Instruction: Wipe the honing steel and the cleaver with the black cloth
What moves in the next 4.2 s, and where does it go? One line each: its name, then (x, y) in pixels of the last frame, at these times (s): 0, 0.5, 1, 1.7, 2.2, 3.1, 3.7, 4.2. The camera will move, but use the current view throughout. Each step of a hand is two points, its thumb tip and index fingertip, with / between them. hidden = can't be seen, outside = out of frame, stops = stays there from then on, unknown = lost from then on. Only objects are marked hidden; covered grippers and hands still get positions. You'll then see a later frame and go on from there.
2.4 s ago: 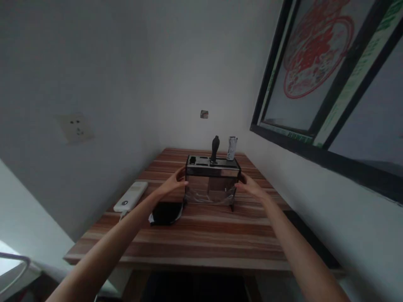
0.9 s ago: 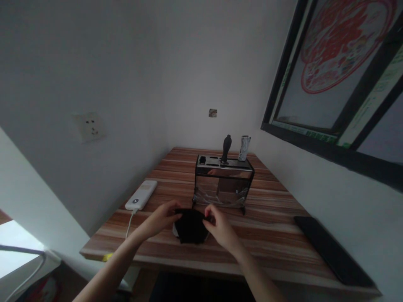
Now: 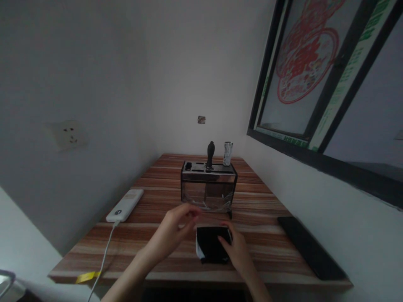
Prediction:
honing steel with black handle: (209, 169) (209, 169) (209, 169) (208, 170) (209, 165) (211, 148) (210, 127) (198, 123)
left hand: (197, 218)/(201, 217) (216, 167)/(222, 167) (218, 173)/(217, 174) (209, 162)/(207, 164) (210, 155)/(207, 158) (212, 129)/(208, 134) (209, 101)/(206, 109) (180, 102)/(178, 100)

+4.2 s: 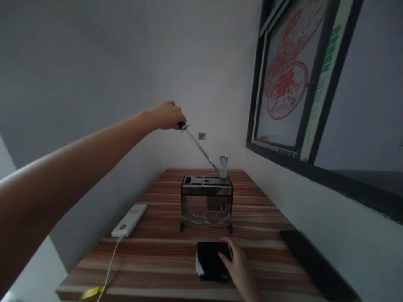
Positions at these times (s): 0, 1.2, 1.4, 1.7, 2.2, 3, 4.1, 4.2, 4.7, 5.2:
black cloth with white underside: (213, 261) (215, 261) (216, 257) (207, 253) (202, 257) (198, 261) (204, 261) (206, 252) (207, 247) (205, 247)
honing steel with black handle: (195, 142) (201, 243) (205, 250) (205, 247) (200, 247) (205, 248) (212, 246) (214, 238) (214, 235) (213, 235)
left hand: (179, 126)/(177, 124) (198, 281)/(195, 294) (203, 288)/(204, 298) (203, 290)/(207, 292) (200, 285)/(203, 286) (204, 292)/(207, 291) (205, 292)/(210, 286) (206, 281)/(210, 280) (208, 274)/(210, 280) unknown
right hand: (223, 254)/(219, 242) (222, 254)/(221, 249) (224, 249)/(222, 244) (220, 246)/(220, 236) (214, 251)/(213, 249) (202, 272)/(202, 250) (201, 265)/(203, 252) (203, 254)/(205, 244) (201, 254)/(204, 240) (200, 250)/(203, 240)

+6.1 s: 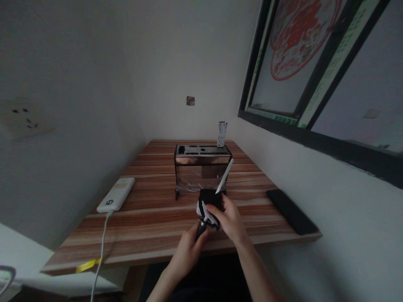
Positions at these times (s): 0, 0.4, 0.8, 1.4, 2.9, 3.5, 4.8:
black cloth with white underside: (210, 206) (221, 185) (229, 169) (217, 185) (208, 206) (220, 180) (212, 192)
left hand: (207, 230)/(209, 233) (207, 231)/(210, 230) (207, 231)/(210, 228) (207, 231)/(209, 232) (206, 228)/(209, 229) (207, 229)/(209, 225) (207, 228)/(209, 225)
right hand: (207, 204)/(207, 197) (219, 182)/(218, 180) (231, 162)/(228, 165) (216, 181)/(216, 184) (204, 203)/(205, 198) (218, 175)/(219, 177) (210, 190)/(209, 187)

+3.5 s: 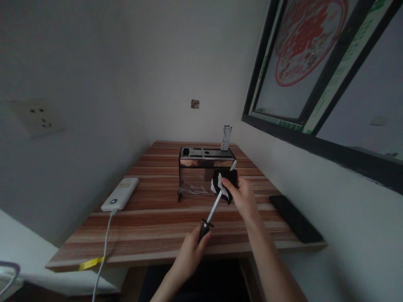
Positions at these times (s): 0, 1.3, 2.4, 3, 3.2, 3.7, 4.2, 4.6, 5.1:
black cloth with white underside: (224, 184) (216, 196) (210, 214) (222, 195) (230, 187) (240, 172) (225, 186) (213, 207) (211, 213)
right hand: (222, 179)/(222, 181) (214, 193)/(213, 190) (205, 214)/(207, 205) (219, 195)/(219, 189) (226, 184)/(226, 181) (239, 167)/(238, 167) (223, 182)/(223, 183) (208, 208)/(209, 199) (205, 221)/(207, 205)

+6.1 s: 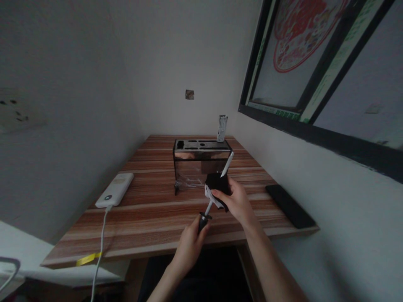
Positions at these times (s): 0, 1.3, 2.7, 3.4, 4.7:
black cloth with white underside: (217, 189) (231, 166) (207, 204) (209, 199) hidden
right hand: (211, 190)/(213, 181) (228, 161)/(228, 160) (200, 211)/(203, 196) (203, 201)/(205, 190) unknown

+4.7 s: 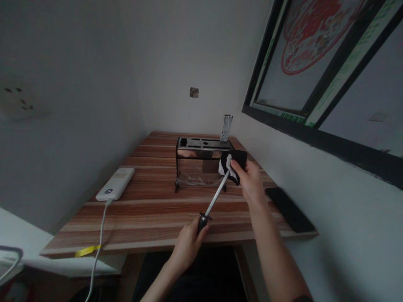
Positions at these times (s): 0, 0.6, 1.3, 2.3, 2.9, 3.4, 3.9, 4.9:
black cloth with white underside: hidden (207, 197) (205, 203) (223, 172) (228, 163) (213, 189) (207, 203) (218, 186)
honing steel with black handle: (214, 199) (208, 193) (208, 194) (210, 196) stops

